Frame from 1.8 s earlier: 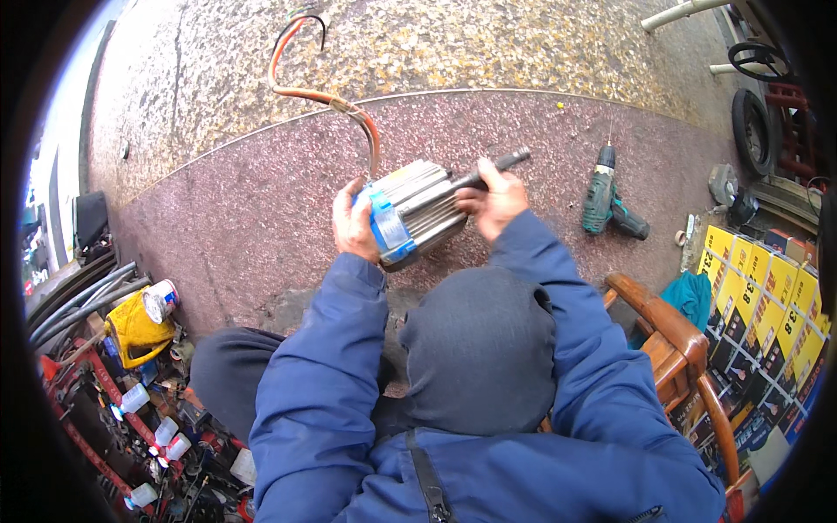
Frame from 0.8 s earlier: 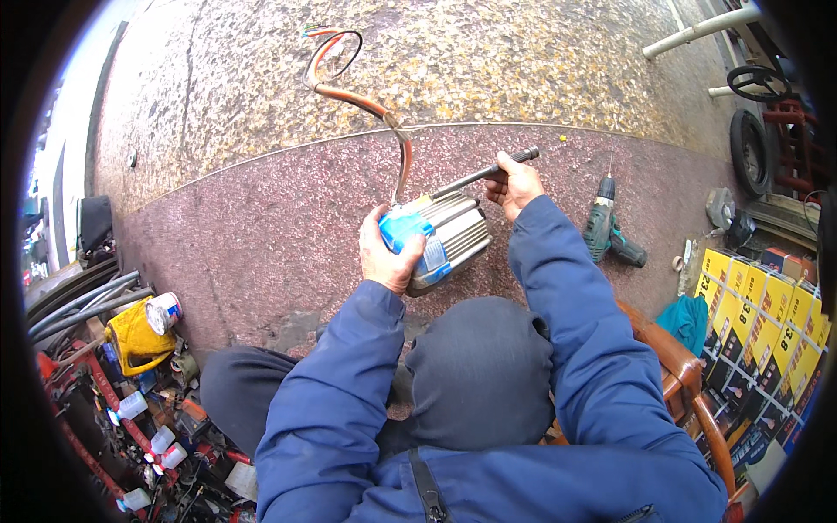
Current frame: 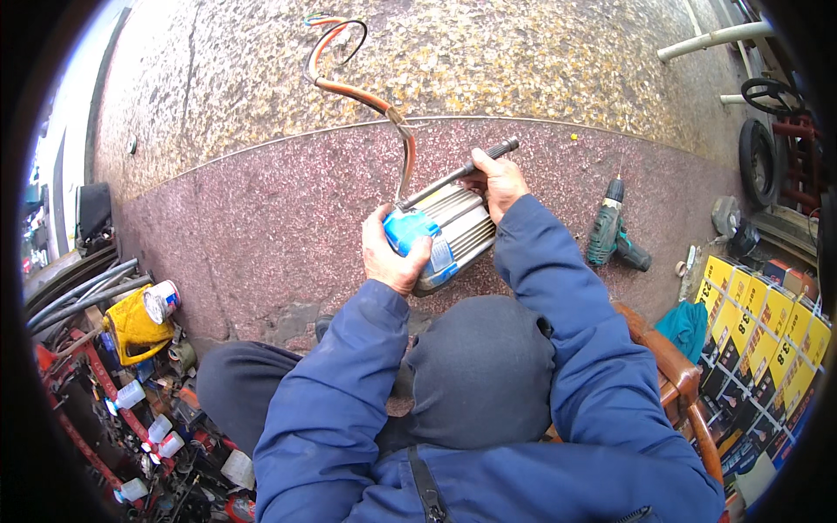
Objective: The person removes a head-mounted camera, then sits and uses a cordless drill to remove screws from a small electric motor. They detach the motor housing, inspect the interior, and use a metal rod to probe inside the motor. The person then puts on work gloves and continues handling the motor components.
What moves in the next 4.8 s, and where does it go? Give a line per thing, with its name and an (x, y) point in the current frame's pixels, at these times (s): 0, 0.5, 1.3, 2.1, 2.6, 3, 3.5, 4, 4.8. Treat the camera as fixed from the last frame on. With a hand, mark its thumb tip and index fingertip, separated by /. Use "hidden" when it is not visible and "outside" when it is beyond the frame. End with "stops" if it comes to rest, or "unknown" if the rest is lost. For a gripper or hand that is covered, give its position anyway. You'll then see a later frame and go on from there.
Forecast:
finned electric motor with blue cap and wires: (441, 237) (457, 258) (532, 240) (548, 234) (549, 230) (556, 227) (559, 196) (566, 200) (540, 204)
dark metal rod tool: (460, 173) (504, 222) (565, 202) (620, 206) (632, 195) (638, 209) (621, 182) (632, 243) (593, 239)
left hand: (426, 243)/(386, 208) (443, 272)/(413, 218) (516, 261)/(494, 233) (547, 259)/(540, 230) (534, 250)/(530, 211) (540, 250)/(525, 213) (540, 233)/(525, 227) (547, 185)/(565, 150) (511, 207)/(505, 165)
right hand: (484, 149)/(480, 162) (525, 205)/(518, 212) (590, 199)/(567, 202) (632, 201)/(624, 201) (634, 190)/(635, 185) (633, 213)/(642, 201) (630, 189)/(632, 182) (655, 238)/(642, 242) (620, 241)/(607, 243)

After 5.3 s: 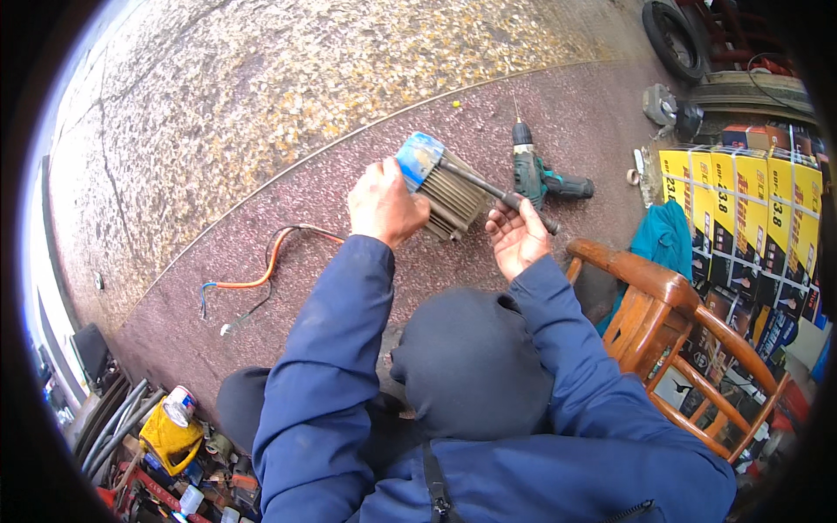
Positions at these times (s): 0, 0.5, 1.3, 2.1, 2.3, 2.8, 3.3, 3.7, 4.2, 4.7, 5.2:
finned electric motor with blue cap and wires: (441, 184) (437, 184) (429, 180) (426, 180) (425, 181) (424, 180) (419, 175) (411, 174) (404, 176) (406, 190) (406, 178)
dark metal rod tool: (498, 195) (497, 184) (494, 211) (493, 199) (500, 197) (497, 204) (482, 195) (461, 190) (476, 196) (488, 217) (467, 244)
left hand: (411, 196)/(389, 173) (412, 194)/(386, 176) (418, 216)/(408, 227) (427, 219)/(415, 226) (430, 218)/(420, 225) (429, 221)/(418, 229) (422, 218)/(413, 228) (411, 219)/(401, 229) (402, 225)/(394, 233) (399, 241)/(390, 243) (389, 239)/(379, 237)
right hand: (533, 203)/(519, 201) (523, 189)/(509, 188) (529, 212)/(517, 210) (558, 211)/(546, 211) (564, 213)/(554, 212) (540, 223)/(547, 229) (526, 209)/(536, 219) (502, 203)/(521, 210) (515, 207)/(530, 213) (501, 241)/(503, 258) (495, 245)/(508, 242)

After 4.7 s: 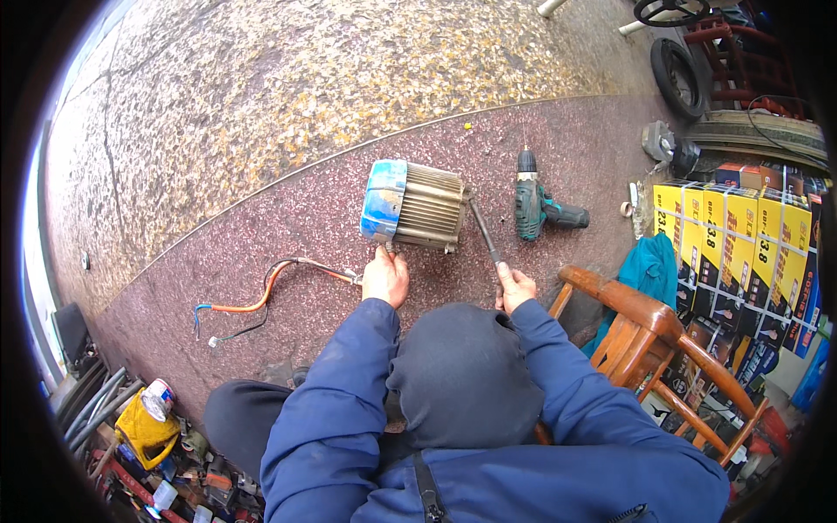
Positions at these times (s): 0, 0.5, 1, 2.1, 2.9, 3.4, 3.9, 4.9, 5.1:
dark metal rod tool: (487, 239) (465, 263) stops
left hand: (399, 255)/(389, 257) (389, 253)/(378, 250) (297, 188)/(301, 202) unknown
right hand: (498, 263)/(497, 279) (492, 267)/(504, 264) (378, 265)/(392, 251) (636, 447)/(638, 434) outside unknown

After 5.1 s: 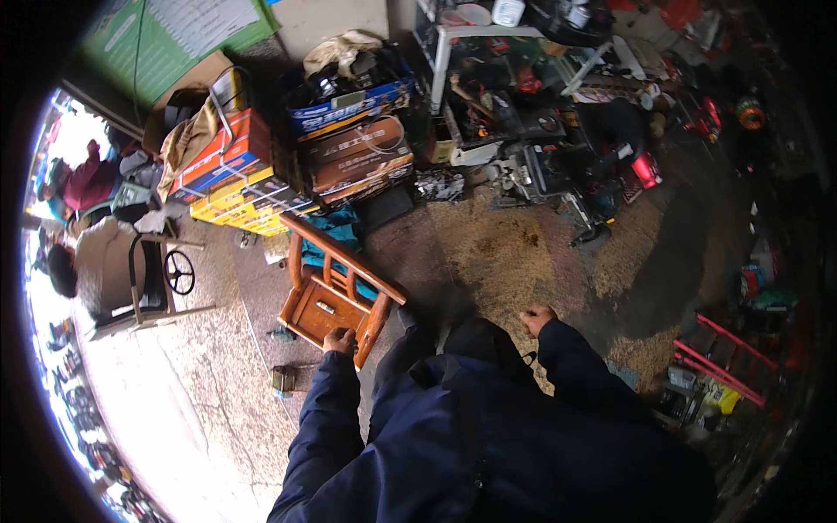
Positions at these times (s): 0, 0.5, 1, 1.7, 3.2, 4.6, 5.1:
left hand: (350, 330)/(353, 333) (346, 326)/(351, 331) (366, 331)/(369, 336) (412, 401)/(414, 402) (470, 452)/(475, 451) (520, 482)/(524, 476) (520, 502)/(521, 499)
right hand: (523, 314)/(524, 319) (501, 249)/(505, 251) (494, 235)/(498, 235) (496, 271)/(500, 268) (402, 284)/(404, 282) (387, 431)/(384, 430) (383, 466)/(384, 460)

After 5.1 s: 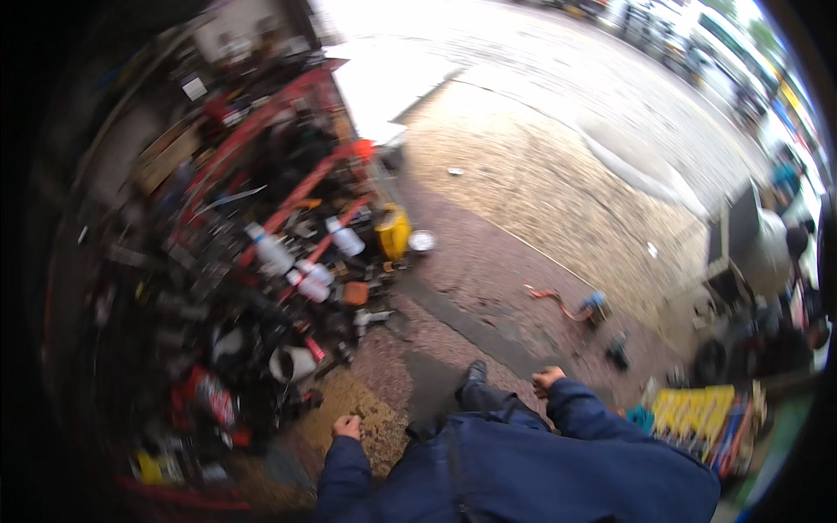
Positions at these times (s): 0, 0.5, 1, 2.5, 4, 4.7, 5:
left hand: (356, 417)/(358, 418) (383, 353)/(381, 358) (373, 292)/(371, 298) (471, 258)/(465, 257) (652, 302)/(648, 304) (666, 314)/(666, 315) (673, 313)/(673, 314)
right hand: (533, 376)/(534, 381) (554, 354)/(553, 357) (541, 313)/(540, 315) (541, 417)/(538, 418) (697, 379)/(695, 381) (705, 346)/(707, 348) (699, 352)/(701, 354)

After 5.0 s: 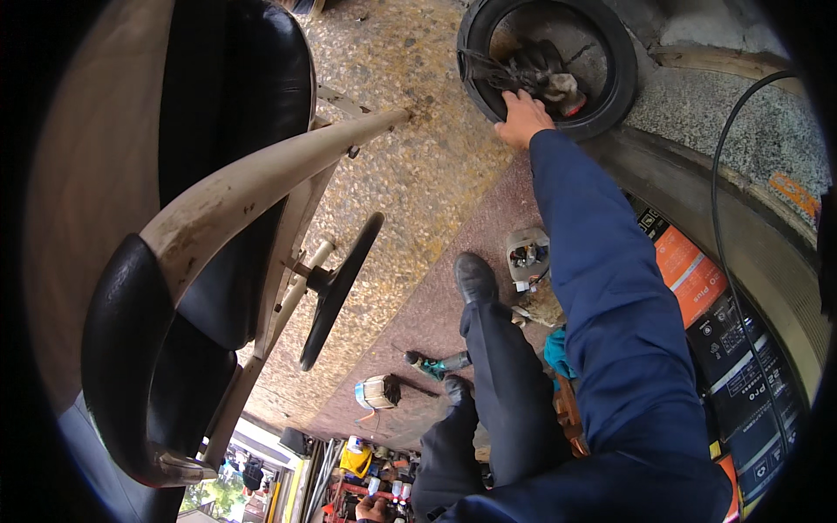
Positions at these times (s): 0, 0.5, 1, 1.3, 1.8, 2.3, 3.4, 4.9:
pair of dirty grey work gloves: (504, 76) (533, 315) outside outside outside outside outside outside
left hand: (387, 496)/(389, 498) (388, 495)/(391, 496) outside outside outside outside outside outside
right hand: (499, 126)/(508, 96) (575, 319)/(576, 316) outside outside outside outside outside outside

